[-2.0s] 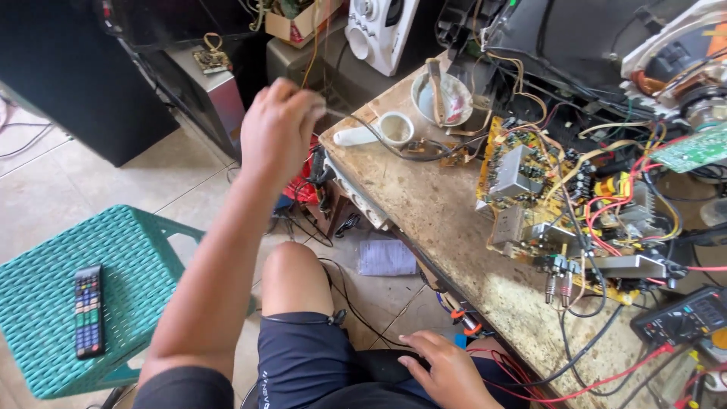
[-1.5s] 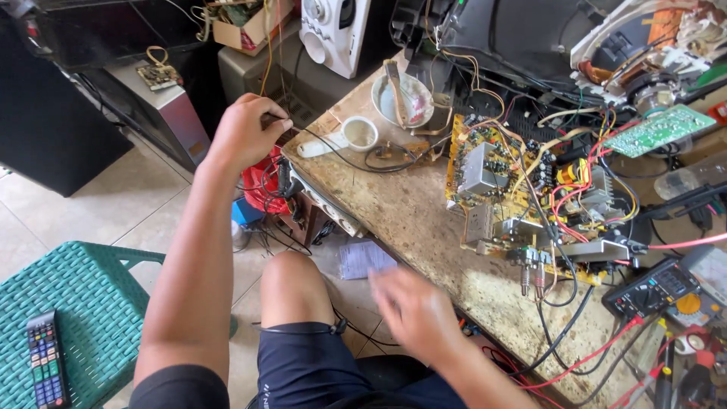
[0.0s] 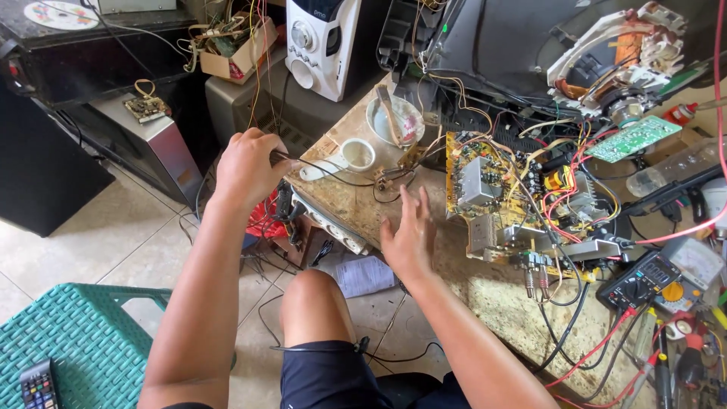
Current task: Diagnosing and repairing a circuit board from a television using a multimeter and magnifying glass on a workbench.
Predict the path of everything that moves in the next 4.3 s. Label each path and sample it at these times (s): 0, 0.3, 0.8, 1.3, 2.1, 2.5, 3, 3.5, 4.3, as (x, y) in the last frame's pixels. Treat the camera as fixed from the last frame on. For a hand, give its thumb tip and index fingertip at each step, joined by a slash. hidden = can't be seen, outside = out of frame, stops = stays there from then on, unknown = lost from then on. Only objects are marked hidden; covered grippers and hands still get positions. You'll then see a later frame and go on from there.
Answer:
long thin black cable: (312, 166) (325, 188) (296, 170) (344, 53) (350, 137) (336, 136) stops
left hand: (289, 165)/(281, 157) (301, 185)/(298, 176) (297, 175)/(293, 167) (315, 36)/(302, 31) (325, 120)/(314, 104) (343, 249)/(338, 239) (412, 210)/(408, 178) (411, 200)/(414, 177) (355, 363)/(348, 347)
right hand: (385, 221)/(401, 187) (382, 198)/(384, 168) (400, 189)/(401, 163) (390, 190)/(408, 168) (389, 177)/(414, 163) (402, 205)/(413, 200) (404, 341)/(404, 325) (424, 369)/(423, 355) (628, 379)/(629, 371)

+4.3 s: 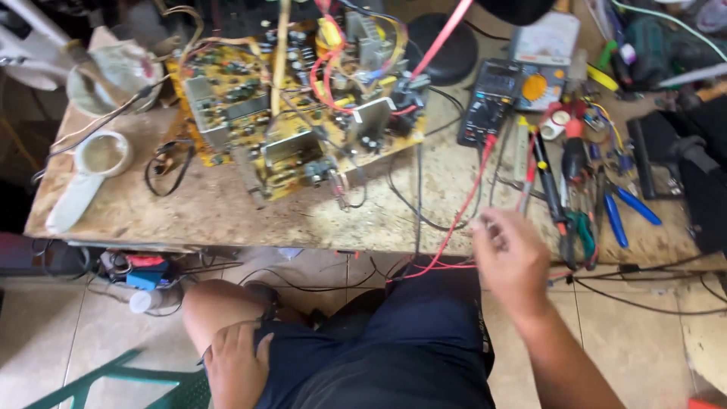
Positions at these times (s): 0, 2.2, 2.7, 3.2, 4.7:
red and grey multimeter probe: (526, 191) hidden (468, 204) (462, 265) (460, 229)
left hand: (272, 337)/(260, 328) (316, 296)/(304, 281) (322, 298)/(312, 284) (311, 301)/(299, 290) (288, 302)/(282, 290)

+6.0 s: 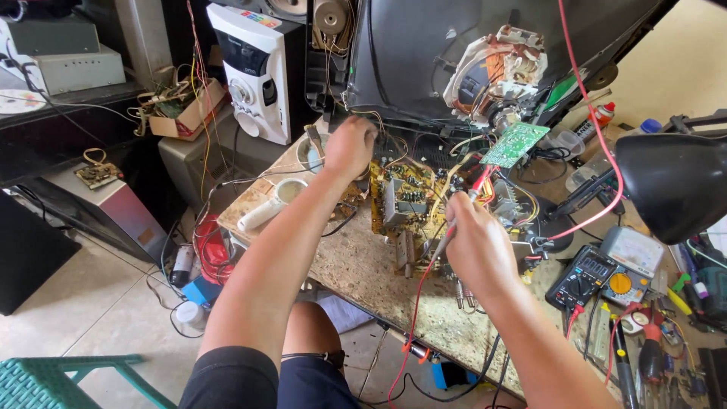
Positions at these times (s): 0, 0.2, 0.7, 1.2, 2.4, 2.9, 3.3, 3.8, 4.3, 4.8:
long thin black cable: (276, 173) (273, 171) (246, 184) (275, 187) stops
short cable with metal RCA plugs: (465, 295) (465, 295) (465, 295) (465, 295) (468, 281) (468, 292) (459, 292) (461, 293) (469, 321) (512, 221)
red and grey multimeter probe: (445, 241) (454, 259) (509, 365) (525, 362) stops
left hand: (371, 138)/(373, 137) (364, 133)/(368, 130) (342, 159)/(340, 158) (377, 176)/(381, 161) (442, 278)/(461, 272) (443, 275)/(463, 265) (444, 277)/(464, 267) (443, 277)/(464, 268) (435, 274)/(457, 264) (410, 162)/(391, 151)
right hand: (464, 235)/(453, 223) (451, 249)/(450, 243) (495, 364)/(500, 349) (456, 300)/(472, 299) (465, 289)/(465, 307) (464, 294)/(469, 311) (459, 286)/(449, 305) (455, 290)/(449, 312) (453, 317)/(461, 335) (514, 233)/(498, 225)

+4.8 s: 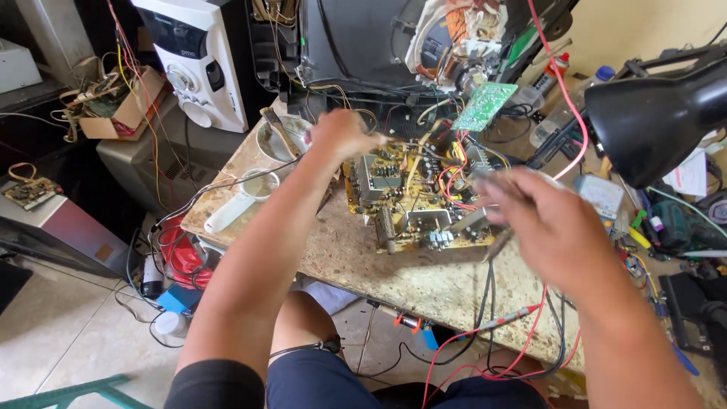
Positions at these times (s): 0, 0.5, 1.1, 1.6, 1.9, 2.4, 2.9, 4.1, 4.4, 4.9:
long thin black cable: (244, 181) (232, 183) (230, 181) (225, 181) (211, 182) (242, 149) (226, 211) hidden hidden hidden
short cable with metal RCA plugs: (494, 187) (415, 108) (372, 121) (367, 112) (370, 108) (387, 106) hidden (455, 298) (450, 279) (446, 266)
left hand: (382, 138)/(360, 128) (364, 114)/(371, 112) (363, 128)/(370, 114) (352, 120)/(346, 126) (349, 118)/(331, 132) (263, 61)/(261, 86) (106, 251)/(163, 273) (431, 343)/(429, 323) (419, 254)/(446, 246) (427, 243)/(446, 233)
right hand: (498, 199)/(481, 193) (403, 111)/(412, 126) (380, 138)/(380, 136) (360, 127)/(363, 122) (355, 130)/(364, 113) (376, 121)/(384, 111) (364, 306)/(355, 316) (451, 303)/(435, 296) (446, 279)/(444, 286) (445, 262)/(442, 274)

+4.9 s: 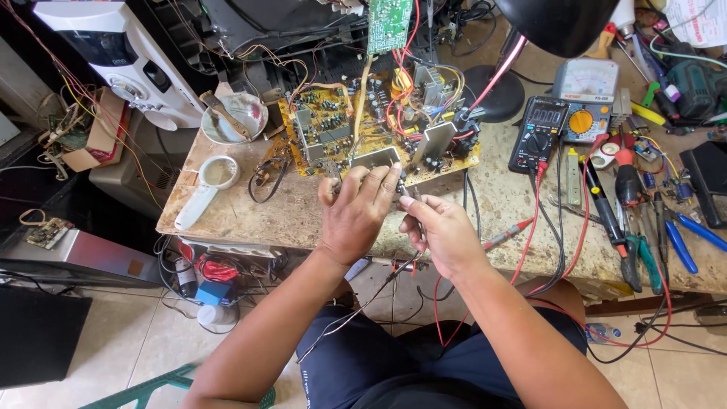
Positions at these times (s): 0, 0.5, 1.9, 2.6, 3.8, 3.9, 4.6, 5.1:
black power plug with cord: hidden hidden hidden hidden hidden hidden (55, 337) (238, 299)
left hand: (381, 186)/(395, 171) (383, 187)/(397, 172) (385, 180)/(390, 176) (388, 180)/(393, 175) (317, 336)/(314, 329) (322, 337)/(315, 326) (78, 374)/(99, 374) (242, 321)/(250, 321)
right hand: (405, 200)/(404, 214) (407, 193)/(395, 199) (412, 207)/(406, 220) (414, 201)/(403, 209) (359, 318)/(353, 290) (344, 310)/(342, 290) (342, 298)/(327, 292) (278, 364)/(271, 362)

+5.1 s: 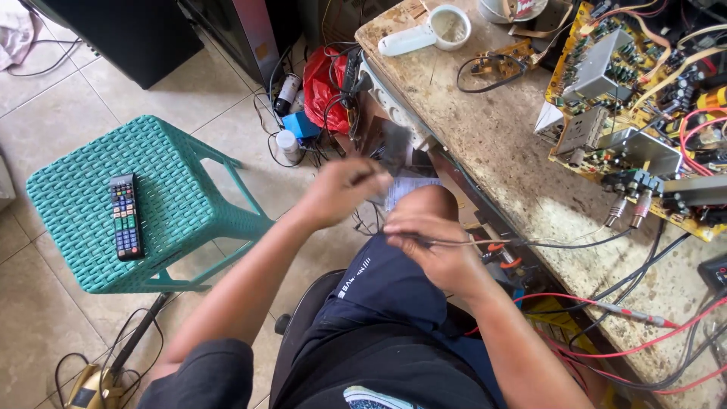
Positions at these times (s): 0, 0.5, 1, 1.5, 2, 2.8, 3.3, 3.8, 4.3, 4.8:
red and grey multimeter probe: (634, 315) (634, 315) (634, 315) (634, 315) (633, 323) (711, 363) (704, 356) (662, 317) (665, 315) (673, 321)
black power plug with cord: (392, 153) (420, 220) (333, 174) (384, 164) (373, 129) (372, 117) (373, 114) (375, 114) (370, 110) (370, 110)
left hand: (382, 175)/(381, 181) (402, 223)/(382, 214) (352, 184)/(346, 170) (378, 172)/(383, 169) (375, 138)/(366, 147) (379, 127)/(365, 121) (383, 125)/(375, 119) (393, 120)/(378, 117) (423, 223)/(420, 192) (435, 208)/(424, 205)
right hand: (388, 236)/(385, 229) (418, 184)/(423, 179) (426, 233)/(434, 218) (503, 332)/(501, 320) (647, 331)/(646, 314) (719, 352)/outside (711, 348)/(719, 337) (675, 334)/(676, 310) (679, 330)/(682, 309) (687, 340)/(685, 322)

